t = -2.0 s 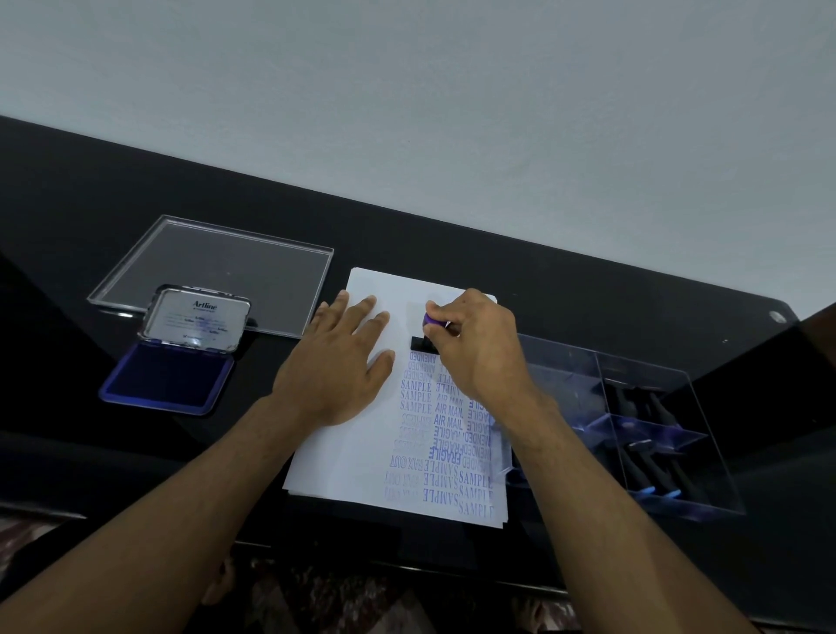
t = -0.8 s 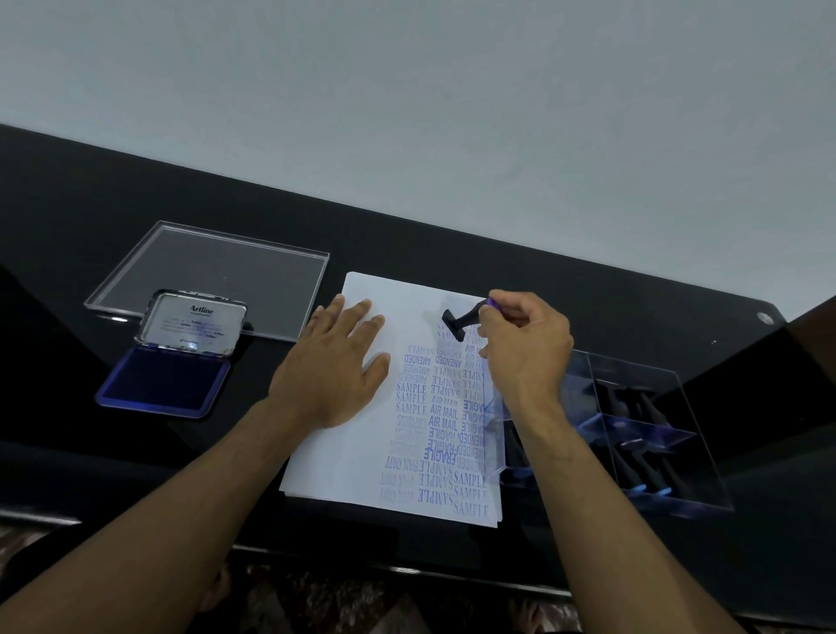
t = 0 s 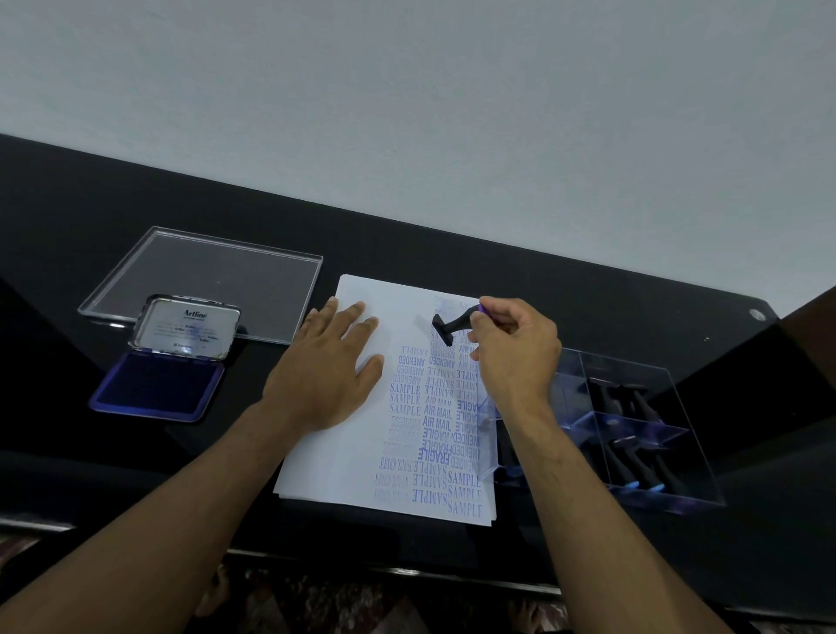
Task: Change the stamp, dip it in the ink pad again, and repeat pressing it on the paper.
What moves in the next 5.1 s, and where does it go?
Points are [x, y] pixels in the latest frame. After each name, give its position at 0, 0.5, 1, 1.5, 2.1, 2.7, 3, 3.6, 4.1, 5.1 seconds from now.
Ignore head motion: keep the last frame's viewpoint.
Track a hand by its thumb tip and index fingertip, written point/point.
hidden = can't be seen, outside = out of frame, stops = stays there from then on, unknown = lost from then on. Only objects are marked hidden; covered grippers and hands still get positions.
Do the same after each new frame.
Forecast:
black rubber stamp with purple cap: [458, 323] [457, 325] [386, 324] [196, 352] [116, 362] [124, 371] [125, 371] [128, 374] [128, 373] [395, 356]
left hand: [379, 354]/[372, 317] [380, 354]/[372, 317] [327, 354]/[319, 303] [115, 414]/[110, 361] [87, 419]/[85, 365] [89, 418]/[84, 368] [89, 419]/[85, 369] [87, 419]/[84, 367] [84, 419]/[82, 369] [332, 376]/[319, 325]
right hand: [478, 313]/[478, 299] [478, 313]/[479, 299] [399, 312]/[405, 295] [201, 339]/[201, 315] [119, 351]/[112, 340] [118, 367]/[114, 343] [119, 364]/[118, 341] [126, 368]/[123, 337] [124, 367]/[120, 338] [400, 344]/[404, 319]

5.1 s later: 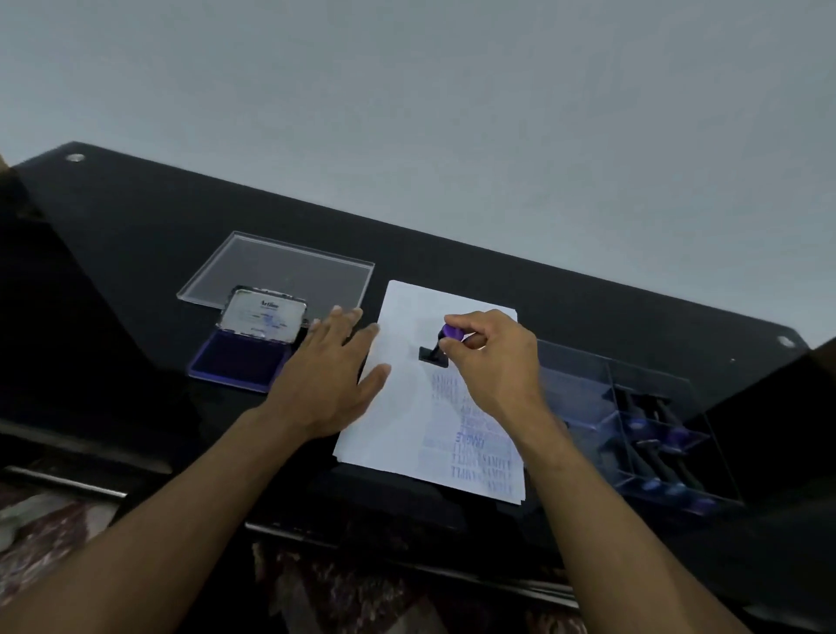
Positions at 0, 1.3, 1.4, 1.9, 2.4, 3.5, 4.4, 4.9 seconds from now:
black rubber stamp with purple cap: [441, 346] [462, 327] [461, 327] [459, 328] [458, 327] [459, 327] [500, 315] [500, 317]
left hand: [386, 362]/[374, 319] [429, 342]/[429, 314] stops
right hand: [447, 337]/[450, 315] [463, 317]/[469, 300] [462, 318]/[468, 300] [457, 319]/[463, 303] [457, 318]/[463, 303] [458, 317]/[463, 302] [514, 306]/[522, 296] [515, 309]/[522, 299]

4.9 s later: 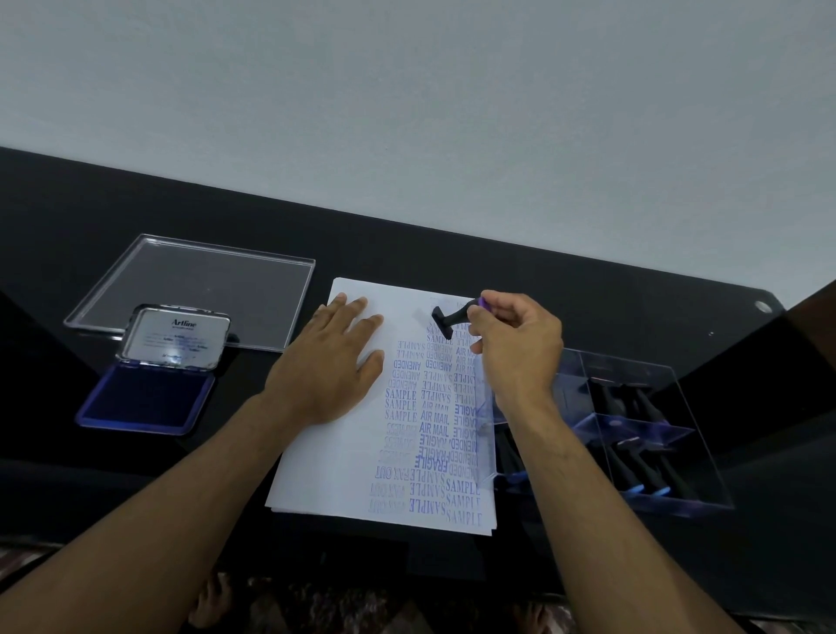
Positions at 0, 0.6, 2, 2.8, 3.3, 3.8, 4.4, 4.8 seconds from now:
black rubber stamp with purple cap: [458, 316] [452, 316] [106, 383] [116, 381] [117, 382] [117, 383] [113, 382] [228, 367]
left hand: [379, 350]/[377, 314] [378, 347]/[373, 307] [57, 435]/[55, 383] [60, 435]/[56, 388] [59, 434]/[57, 387] [57, 434]/[56, 386] [54, 436]/[56, 380] [163, 394]/[153, 339]
right hand: [474, 306]/[482, 294] [466, 306]/[473, 290] [103, 372]/[103, 351] [101, 376]/[108, 369] [106, 378]/[106, 355] [105, 380]/[101, 356] [107, 371]/[108, 353] [230, 354]/[215, 333]

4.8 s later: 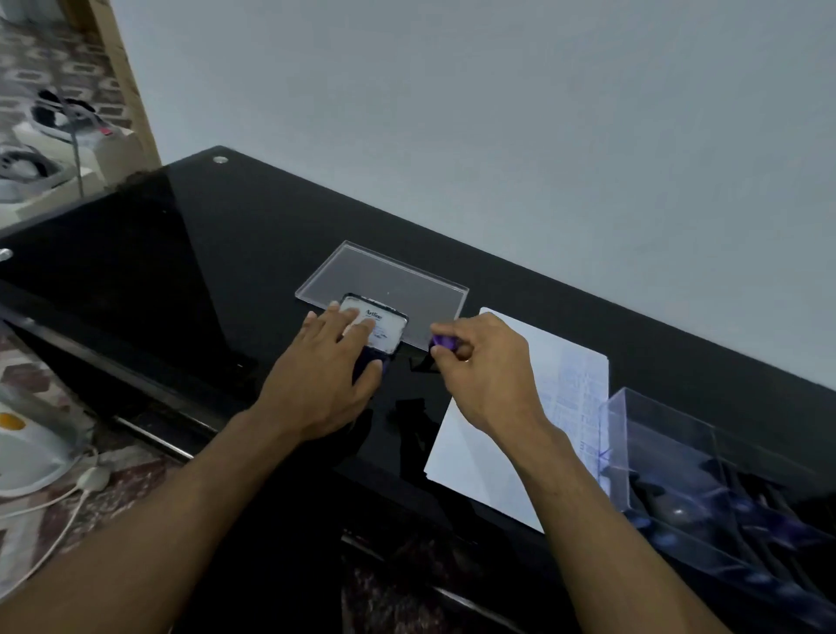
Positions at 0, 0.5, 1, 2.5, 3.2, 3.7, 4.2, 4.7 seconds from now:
black rubber stamp with purple cap: [435, 353] [562, 377] [571, 357] [554, 359] stops
left hand: [377, 361]/[366, 320] [499, 381]/[489, 338] [523, 367]/[511, 333] stops
right hand: [440, 344]/[431, 326] [566, 372]/[571, 347] [576, 351]/[578, 332] [560, 349]/[562, 335] [560, 345]/[559, 341] stops

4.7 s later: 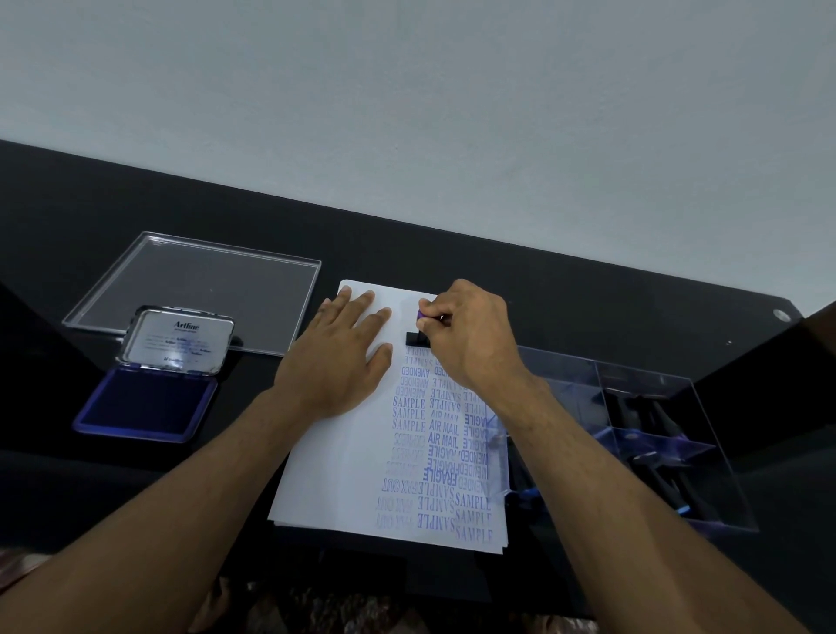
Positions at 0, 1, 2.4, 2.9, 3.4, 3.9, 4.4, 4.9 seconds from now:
black rubber stamp with purple cap: [421, 331] [468, 312] [637, 382] [651, 403] [621, 389] [632, 385] [575, 394] [565, 392]
left hand: [389, 342]/[384, 307] [388, 342]/[384, 304] [553, 398]/[538, 346] [588, 416]/[574, 368] [567, 409]/[568, 370] [557, 403]/[566, 362] [531, 391]/[540, 345] [533, 392]/[542, 347]
right hand: [425, 312]/[423, 307] [492, 303]/[495, 289] [664, 371]/[666, 352] [654, 401]/[666, 399] [621, 406]/[632, 402] [627, 392]/[639, 390] [566, 396]/[575, 394] [563, 389]/[566, 402]

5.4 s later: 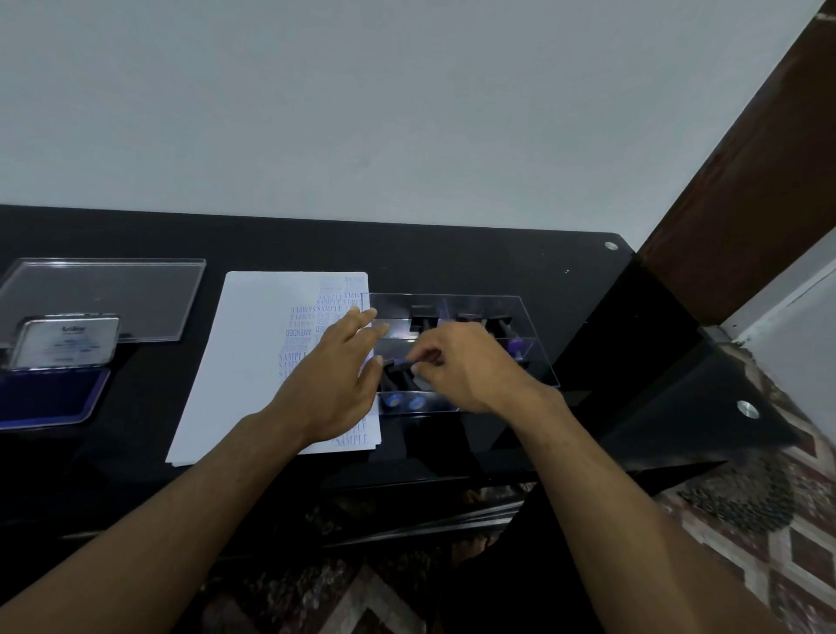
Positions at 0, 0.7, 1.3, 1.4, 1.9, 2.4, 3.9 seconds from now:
black rubber stamp with blue cap: [411, 387] [415, 392] [426, 363] [427, 363] [413, 346] [213, 352] [16, 376]
left hand: [376, 355]/[384, 319] [378, 364]/[383, 330] [379, 366]/[383, 330] [380, 364]/[384, 329] [361, 363]/[358, 323] [143, 397]/[140, 351] outside
right hand: [416, 363]/[407, 362] [412, 374]/[405, 391] [424, 354]/[416, 352] [423, 352]/[418, 347] [409, 336]/[399, 326] [210, 337]/[199, 325] outside

